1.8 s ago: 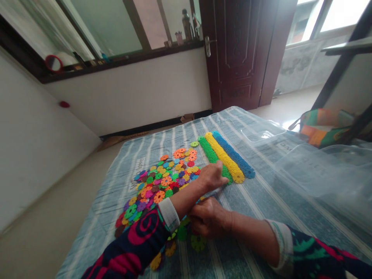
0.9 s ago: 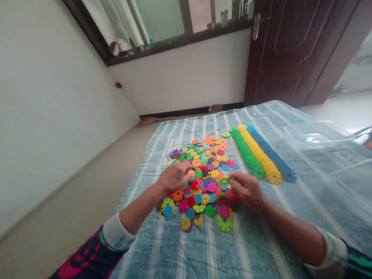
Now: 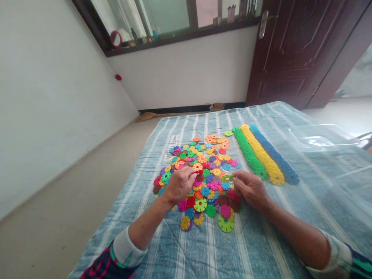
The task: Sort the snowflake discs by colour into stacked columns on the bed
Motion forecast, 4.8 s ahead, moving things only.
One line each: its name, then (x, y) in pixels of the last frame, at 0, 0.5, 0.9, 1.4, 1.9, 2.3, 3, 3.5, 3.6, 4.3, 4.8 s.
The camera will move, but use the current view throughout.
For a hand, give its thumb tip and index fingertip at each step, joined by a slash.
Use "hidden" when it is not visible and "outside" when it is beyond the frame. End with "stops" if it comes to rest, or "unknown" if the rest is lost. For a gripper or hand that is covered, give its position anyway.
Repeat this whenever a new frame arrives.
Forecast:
lime green snowflake disc: (227, 179) (227, 176) (229, 175) (229, 176) (230, 175) (229, 177) (227, 179) (222, 184) (223, 187) (227, 187) (229, 183)
lime green snowflake disc: (226, 223) (226, 223) (226, 223) (226, 223) hidden hidden hidden (218, 185) (221, 188) (225, 187) (228, 184)
pile of mixed-colour snowflake discs: (201, 181) (201, 181) (201, 181) (201, 181) (197, 177) (191, 181) stops
left hand: (195, 174)/(197, 179) (199, 174)/(196, 182) (209, 185)/(208, 183) (216, 197)/(217, 190) (216, 193)/(216, 187) (197, 179)/(198, 181) (213, 188)/(215, 190) (213, 184)/(215, 188) (217, 188)/(219, 191) (192, 176)/(192, 182) (169, 183)/(167, 182)
right hand: (233, 179)/(230, 181) (232, 177)/(230, 179) (234, 177)/(232, 178) (234, 176)/(232, 177) (234, 176)/(232, 176) (234, 178)/(232, 178) (234, 180)/(230, 180) (226, 185)/(225, 188) (226, 186)/(224, 189) (227, 191)/(228, 191) (229, 186)/(230, 188)

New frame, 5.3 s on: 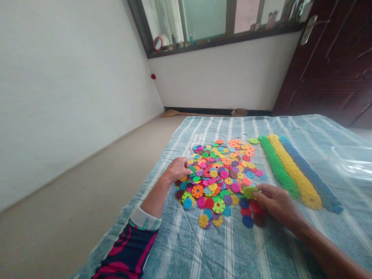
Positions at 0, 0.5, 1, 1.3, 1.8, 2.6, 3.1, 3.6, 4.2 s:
green snowflake disc: (191, 170) (203, 168) (246, 193) (293, 185) (290, 193) stops
left hand: (191, 172)/(187, 170) (204, 168)/(202, 172) (241, 193)/(241, 199) (233, 182)/(232, 186) (189, 183)/(191, 179) (199, 172)/(204, 168) (191, 166)/(193, 162) (211, 181)/(212, 168) (232, 213)/(233, 204)
right hand: (251, 192)/(250, 198) (254, 188)/(252, 183) (247, 195)/(246, 201) (293, 182)/(292, 188) (285, 185)/(281, 182) (255, 200)/(259, 210) (258, 197)/(254, 199) (258, 194)/(253, 196) (256, 196)/(252, 199)

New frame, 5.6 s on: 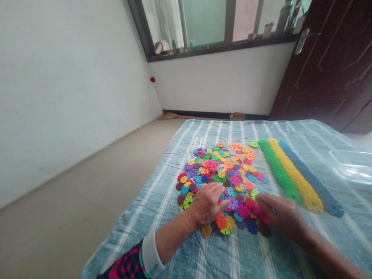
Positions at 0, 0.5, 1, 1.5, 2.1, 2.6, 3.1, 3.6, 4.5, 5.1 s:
left hand: (231, 204)/(226, 190) (228, 202)/(221, 188) (224, 193)/(219, 182) (202, 179)/(205, 178) (200, 173)/(199, 175) (200, 171)/(199, 179) (202, 172)/(201, 178) (203, 174)/(202, 179) (221, 184)/(216, 194) (242, 208)/(242, 212)
right hand: (259, 202)/(256, 205) (258, 200)/(254, 202) (258, 200)/(255, 204) (258, 200)/(254, 200) (257, 198)/(252, 200) (256, 198)/(252, 199) (256, 197)/(253, 199) (256, 198)/(252, 198) (257, 199)/(251, 197) (248, 209)/(246, 214)

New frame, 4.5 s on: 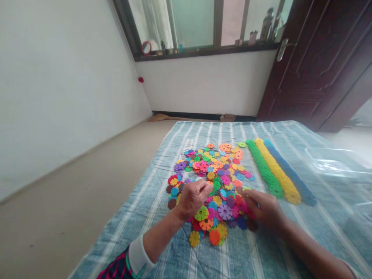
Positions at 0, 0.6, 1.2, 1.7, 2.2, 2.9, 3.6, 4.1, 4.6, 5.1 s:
green snowflake disc: hidden (234, 203) (276, 188) (270, 187) (275, 185) (275, 185) (275, 185) hidden hidden hidden
green snowflake disc: hidden hidden hidden hidden hidden hidden (233, 198) (278, 189) (274, 187) (273, 185)
left hand: (210, 186)/(206, 196) (229, 207)/(230, 211) (222, 200)/(223, 202) (221, 201)/(221, 204) (184, 174)/(185, 176) (189, 170)/(187, 172) (230, 197)/(228, 203) (228, 196)/(228, 198) (227, 199)/(226, 203) (229, 200)/(227, 205)
right hand: (243, 197)/(238, 196) (236, 208)/(234, 213) (279, 190)/(275, 190) (275, 194)/(267, 191) (263, 197)/(257, 193) (249, 199)/(256, 210) (235, 204)/(232, 195) (280, 187)/(279, 190) (280, 188)/(277, 188) (278, 190)/(268, 177)

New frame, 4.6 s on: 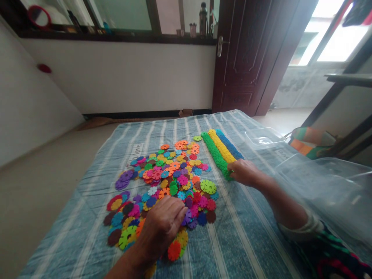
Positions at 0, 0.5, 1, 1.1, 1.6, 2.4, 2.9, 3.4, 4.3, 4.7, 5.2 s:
left hand: (185, 209)/(186, 212) (186, 210)/(186, 215) (181, 205)/(180, 211) (181, 205)/(181, 211) (170, 198)/(171, 200) (172, 200)/(173, 203) (173, 201)/(174, 205) (175, 202)/(173, 207) (176, 202)/(175, 209) stops
right hand: (233, 175)/(231, 176) (232, 178)/(223, 168) (231, 179)/(221, 170) (231, 179)/(221, 168) (229, 178)/(225, 166) (229, 178)/(228, 168) (229, 178)/(228, 169) (228, 177)/(227, 167) (228, 177)/(225, 167) (227, 176)/(225, 167) (226, 173)/(224, 165)

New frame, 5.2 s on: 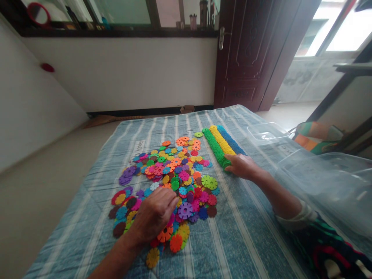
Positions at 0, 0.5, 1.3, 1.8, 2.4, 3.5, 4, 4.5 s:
green snowflake disc: (227, 165) (229, 166) (230, 174) stops
pile of mixed-colour snowflake discs: (166, 188) (166, 188) (166, 188) (166, 188) (166, 188) (165, 204) stops
left hand: (178, 198)/(176, 204) (178, 198)/(176, 203) (178, 198)/(176, 203) (168, 193)/(169, 195) (115, 200)/(116, 203) (147, 183)/(148, 174) (157, 185)/(149, 185) (163, 204)/(163, 192)
right hand: (227, 169)/(225, 161) (230, 170)/(225, 158) (234, 168)/(227, 158) (240, 151)/(236, 146) (206, 198)/(208, 204) (205, 200)/(211, 209) (205, 198)/(210, 207) (205, 197)/(208, 205)

